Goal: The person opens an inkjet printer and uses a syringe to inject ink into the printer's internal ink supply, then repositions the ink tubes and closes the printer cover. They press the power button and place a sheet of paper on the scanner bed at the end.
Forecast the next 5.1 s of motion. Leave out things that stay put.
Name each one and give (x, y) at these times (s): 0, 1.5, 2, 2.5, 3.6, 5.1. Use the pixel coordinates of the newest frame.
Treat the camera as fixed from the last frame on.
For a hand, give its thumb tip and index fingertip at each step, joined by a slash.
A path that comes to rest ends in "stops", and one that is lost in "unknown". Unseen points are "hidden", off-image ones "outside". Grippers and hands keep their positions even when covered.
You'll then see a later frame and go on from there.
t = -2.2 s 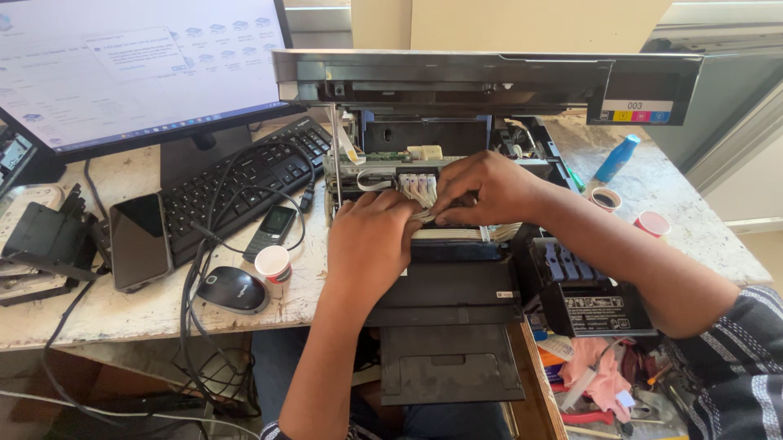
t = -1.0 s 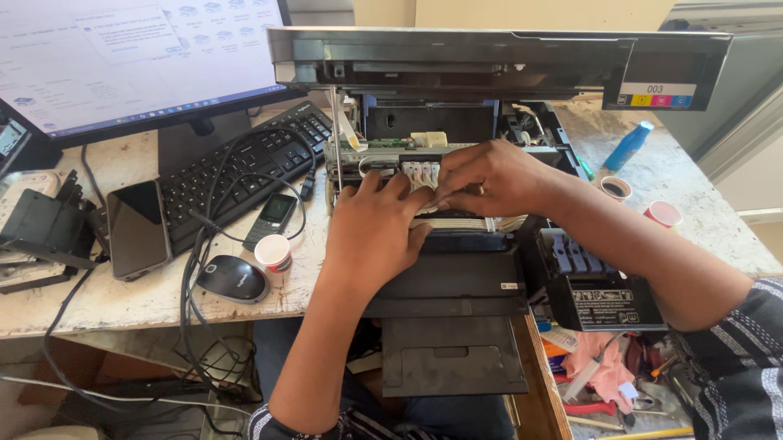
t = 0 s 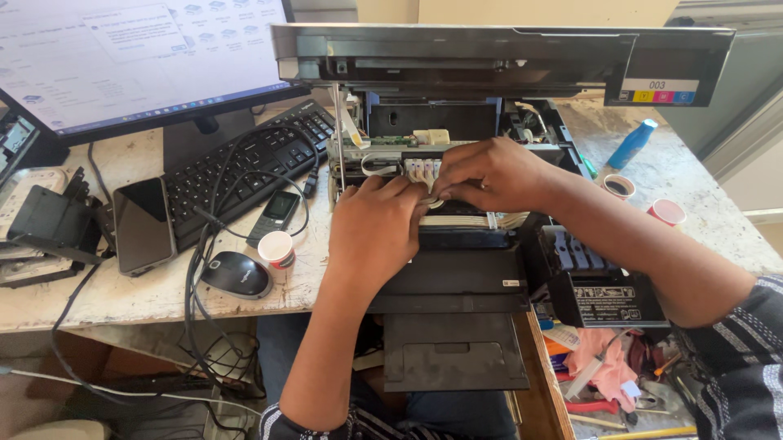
bundle of white ink tubes: (431, 200) (432, 199) (431, 198) (430, 198) (430, 200) (408, 208)
left hand: (419, 214)/(422, 193) (416, 216)/(420, 198) (415, 214)/(423, 198) (417, 216)/(421, 204) (397, 222)/(413, 201) (366, 241)/(350, 223)
right hand: (448, 195)/(439, 194) (456, 203)/(455, 202) (455, 206)/(451, 203) (466, 203)/(451, 205) (455, 205)/(426, 183) (572, 173)/(561, 162)

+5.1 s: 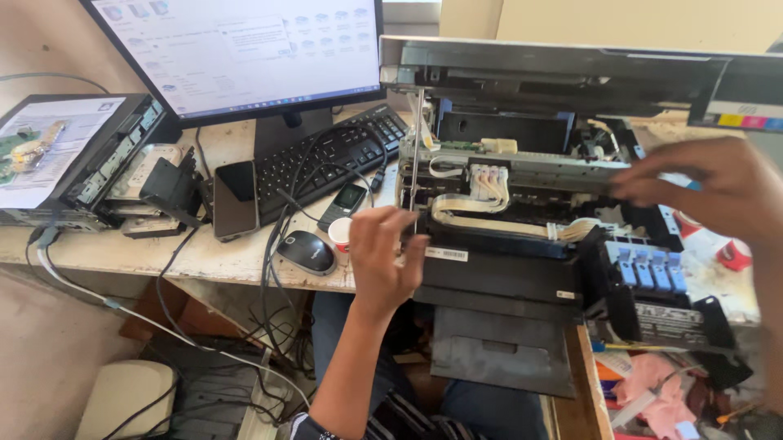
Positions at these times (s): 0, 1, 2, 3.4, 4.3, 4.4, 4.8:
black inkjet printer with scanner lid: (532, 208) (528, 204) (524, 204) (513, 205) (537, 206) (540, 206) (549, 199)
left hand: (425, 232)/(411, 214) (391, 213)/(385, 194) (391, 233)/(394, 219) (396, 242)/(395, 234) (429, 249)/(423, 231) (430, 247)/(425, 228) (326, 226)/(337, 207)
right hand: (645, 191)/(635, 178) (724, 283)/(688, 259) (679, 281)/(674, 240) (673, 286)/(661, 256) (708, 276)/(697, 249) (709, 274)/(701, 246) (696, 254)/(682, 230)

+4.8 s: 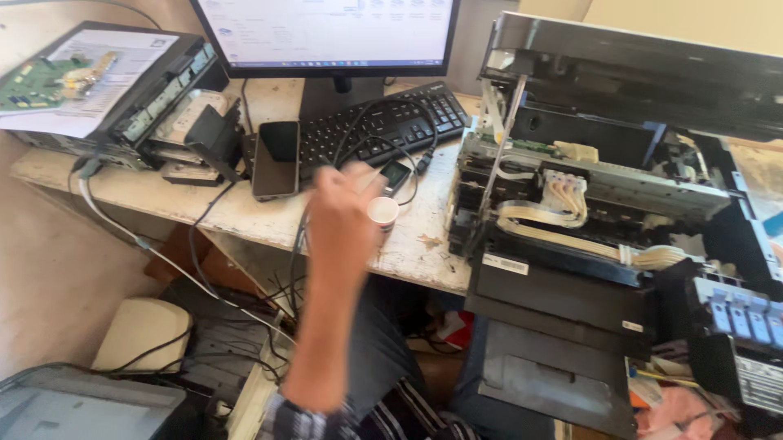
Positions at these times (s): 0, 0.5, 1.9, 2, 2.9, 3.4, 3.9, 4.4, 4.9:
black printer cable: (346, 132) (390, 89) (340, 129) (341, 128) (353, 123) stops
left hand: (363, 205)/(378, 187) (394, 113)/(388, 117) (468, 105)/(470, 108) (467, 102)/(469, 105) (490, 109)/(489, 112) (498, 107)/(483, 119) (496, 113)/(480, 124) (495, 107)/(484, 119) (492, 109)/(488, 115)
right hand: (763, 308)/(748, 278) (780, 332)/(762, 290) outside outside (516, 246)/(537, 235) (554, 277)/(546, 266) stops

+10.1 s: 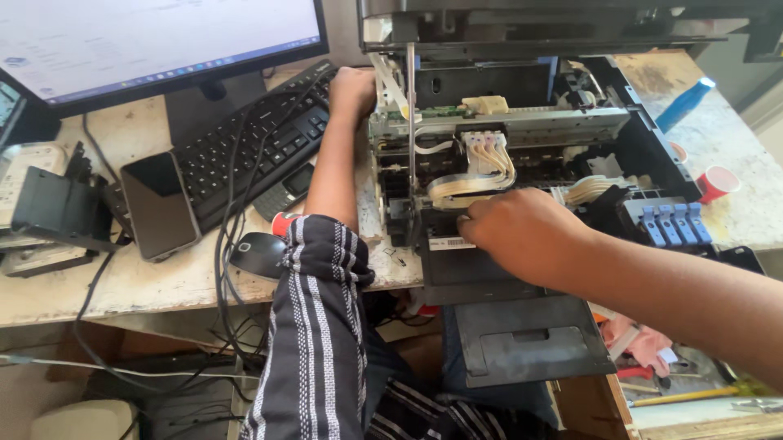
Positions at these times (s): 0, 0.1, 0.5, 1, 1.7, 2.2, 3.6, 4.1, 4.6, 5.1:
black inkjet printer with scanner lid: (526, 165) (526, 166) (521, 167) (535, 169) (525, 168) (525, 167) (550, 187) (543, 184) (561, 189) (561, 189)
thin metal prop rod: (411, 112) (411, 112) (411, 112) (411, 112) (404, 119) (363, 130) (319, 130) (323, 123) (294, 67) (303, 79)
left hand: (380, 75)/(380, 78) (385, 71)/(381, 75) (357, 49)/(354, 57) (360, 98)/(360, 109) (405, 132)/(407, 154) (358, 130)/(369, 156) (305, 134)/(321, 157) (308, 119)/(322, 145) (297, 73)/(317, 85) (310, 87)/(322, 105)
right hand: (496, 242)/(485, 237) (498, 242)/(480, 232) (489, 237)/(484, 234) (641, 242)/(633, 185) (754, 52)/outside (758, 59)/outside (686, 185)/(671, 130) (662, 198)/(661, 130) (655, 185)/(654, 137) (712, 212)/(660, 189)

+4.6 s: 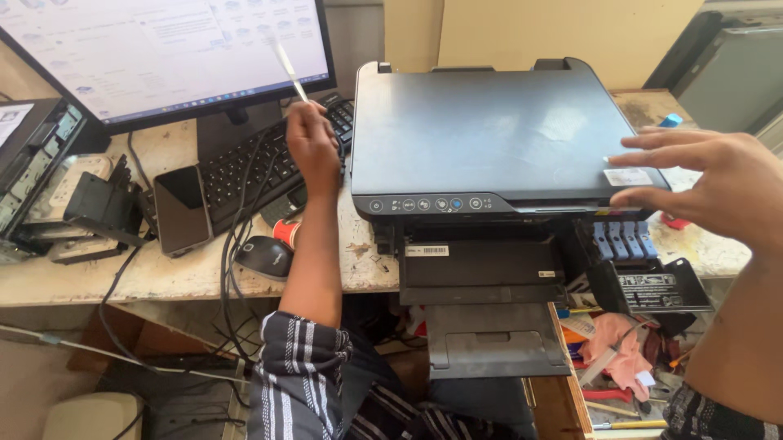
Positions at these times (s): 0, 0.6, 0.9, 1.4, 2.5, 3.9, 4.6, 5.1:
thin metal prop rod: (303, 98) (310, 107) hidden hidden (324, 98) (316, 112) (351, 121) (350, 116)
left hand: (307, 103)/(324, 113) (317, 115)/(328, 131) (320, 133)/(325, 151) (313, 124)/(320, 142) (328, 118)/(327, 132) (319, 118)/(331, 124) (351, 123)/(350, 123) (347, 121)/(347, 121)
right hand: (620, 209)/(618, 165) (658, 230)/(613, 209) outside/(574, 413) outside (607, 218)/(591, 166) (608, 197)/(610, 161) (610, 192)/(609, 163) (601, 198)/(605, 164)

